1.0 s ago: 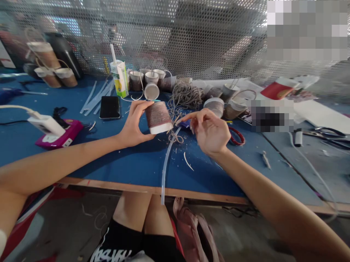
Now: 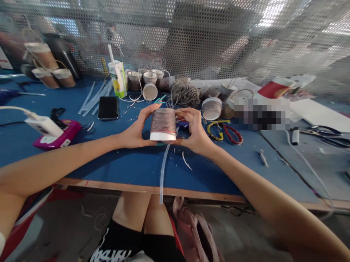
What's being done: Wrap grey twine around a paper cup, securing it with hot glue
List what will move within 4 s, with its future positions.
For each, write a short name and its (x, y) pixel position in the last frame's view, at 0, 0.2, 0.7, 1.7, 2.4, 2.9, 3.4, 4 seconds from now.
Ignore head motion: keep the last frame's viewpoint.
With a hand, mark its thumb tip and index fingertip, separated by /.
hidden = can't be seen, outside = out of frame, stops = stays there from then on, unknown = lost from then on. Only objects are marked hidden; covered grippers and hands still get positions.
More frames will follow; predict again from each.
twine-wrapped paper cup: (163, 124) (163, 125) (146, 102) (147, 110) (150, 112) (150, 111) stops
blue hot glue gun: (184, 126) (184, 126) (190, 123) (198, 116) (194, 120) (198, 119) (195, 119) (200, 116)
left hand: (158, 146)/(159, 106) (160, 145)/(160, 107) (154, 125)/(130, 99) (154, 126)/(142, 98) (155, 129)/(145, 99) stops
right hand: (168, 144)/(176, 111) (166, 141)/(177, 111) (186, 134)/(194, 121) (184, 121)/(189, 130) (176, 128)/(185, 132) (178, 125)/(189, 134) (176, 127)/(184, 131) (180, 122)/(192, 127)

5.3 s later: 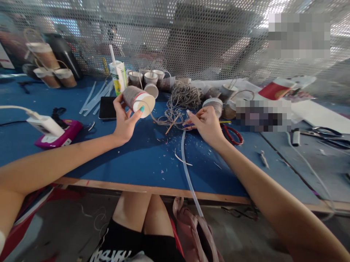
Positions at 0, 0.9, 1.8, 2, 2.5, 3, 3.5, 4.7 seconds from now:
twine-wrapped paper cup: (138, 100) (153, 119) (153, 118) (154, 117) (155, 120) stops
grey twine strand: (167, 121) (172, 128) (170, 133) stops
left hand: (141, 114)/(125, 95) (154, 135)/(152, 103) (157, 133)/(153, 103) (156, 133)/(151, 102) (158, 137)/(155, 106) (156, 135)/(153, 105) (154, 139)/(148, 103) (154, 140)/(147, 108)
right hand: (184, 113)/(199, 114) (176, 126)/(181, 124) (183, 125)/(180, 133) (191, 113)/(187, 127) (182, 131)/(182, 142) (189, 123)/(187, 142) (202, 109)/(203, 121) (206, 116)/(198, 132)

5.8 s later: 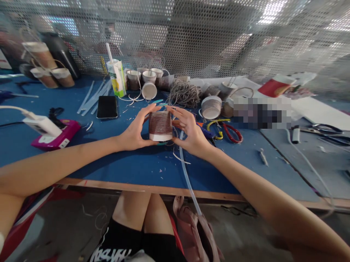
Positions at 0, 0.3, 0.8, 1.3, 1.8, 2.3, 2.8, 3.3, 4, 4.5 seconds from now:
twine-wrapped paper cup: (160, 126) (152, 113) (143, 102) (157, 119) (153, 113) (149, 109) stops
blue hot glue gun: (203, 130) (203, 130) (203, 130) (192, 124) (203, 102) (204, 110) (195, 118) (196, 118) (201, 114) (201, 112)
left hand: (160, 145)/(156, 104) (158, 131)/(146, 97) (153, 122)/(132, 95) (158, 134)/(152, 105) (156, 130)/(146, 100) (156, 126)/(142, 93) (157, 127)/(145, 98) stops
right hand: (170, 136)/(172, 109) (170, 134)/(174, 111) (191, 110)/(199, 108) (195, 132)/(197, 120) (193, 110)/(196, 109) (186, 119)/(189, 125) (176, 127)/(186, 135) (176, 128)/(188, 132) (184, 125)/(193, 130) (186, 119)/(196, 124)

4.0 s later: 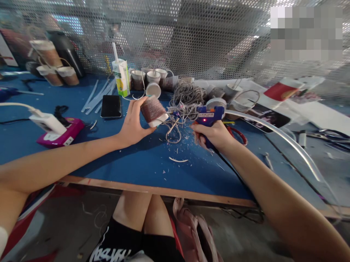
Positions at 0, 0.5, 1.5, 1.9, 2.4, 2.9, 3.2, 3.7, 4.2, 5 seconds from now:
twine-wrapped paper cup: (154, 111) (154, 111) (155, 110) (160, 118) (159, 120) (159, 119) (160, 118) (166, 121) (162, 121) (151, 106)
blue hot glue gun: (207, 116) (207, 114) (214, 130) (214, 130) (214, 130) (214, 130) (214, 130) (214, 130) (214, 130) (201, 123)
grey twine strand: (173, 132) (173, 132) (173, 130) (179, 126) (172, 128) stops
left hand: (160, 126)/(149, 97) (160, 128)/(148, 96) (159, 129)/(147, 96) (159, 133)/(156, 100) (158, 133)/(156, 102) (159, 135)/(157, 103) (158, 135)/(155, 102) (159, 143)/(159, 105) (162, 138)/(160, 103) (156, 131)/(133, 99)
right hand: (188, 127)/(197, 132) (190, 121)/(200, 126) (182, 128)/(183, 125) (188, 119)/(194, 124) (195, 115)/(200, 118) (190, 124)/(190, 134) (205, 107)/(205, 124) (176, 149)/(184, 112) (170, 138)/(182, 116) (194, 129)/(208, 115)

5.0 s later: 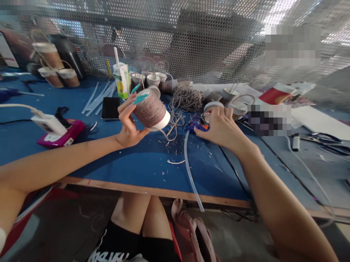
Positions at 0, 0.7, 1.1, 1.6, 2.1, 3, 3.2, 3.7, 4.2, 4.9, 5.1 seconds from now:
twine-wrapped paper cup: (151, 109) (152, 109) (154, 111) (155, 112) (155, 115) (155, 116) (155, 116) (155, 114) stops
blue hot glue gun: (199, 126) (215, 112) (206, 118) (209, 120) (204, 123) (203, 125) (204, 125) (207, 122) stops
left hand: (156, 133)/(134, 101) (158, 129)/(144, 97) (159, 129)/(148, 98) (159, 130)/(148, 99) (161, 129)/(152, 102) (159, 129)/(153, 102) (159, 129)/(152, 102) (160, 129)/(151, 100) (159, 130)/(149, 99) (159, 130)/(148, 99) (158, 131)/(146, 99)
right hand: (192, 131)/(206, 118) (207, 121)/(213, 121) (200, 119)/(197, 133) (193, 126)/(195, 139) (184, 128)/(191, 140) (182, 133)/(192, 141) (183, 134)/(193, 139) (184, 132)/(195, 135) (188, 132)/(200, 137) (191, 131)/(200, 137) (191, 129)/(198, 133)

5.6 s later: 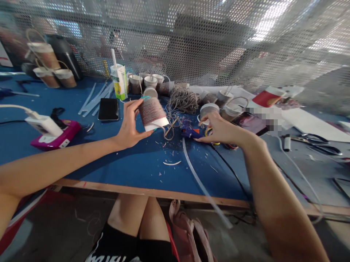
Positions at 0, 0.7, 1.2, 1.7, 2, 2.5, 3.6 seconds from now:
twine-wrapped paper cup: (153, 114) (156, 118) (155, 121) (155, 120) (156, 119) (156, 120) (161, 125)
left hand: (155, 133)/(142, 100) (155, 134)/(147, 102) (153, 134)/(150, 105) (156, 135)/(151, 106) (156, 135)/(149, 106) (156, 138)/(149, 104) (154, 150)/(154, 108)
right hand: (197, 139)/(201, 125) (189, 122)/(185, 135) (191, 115)/(196, 122) unknown

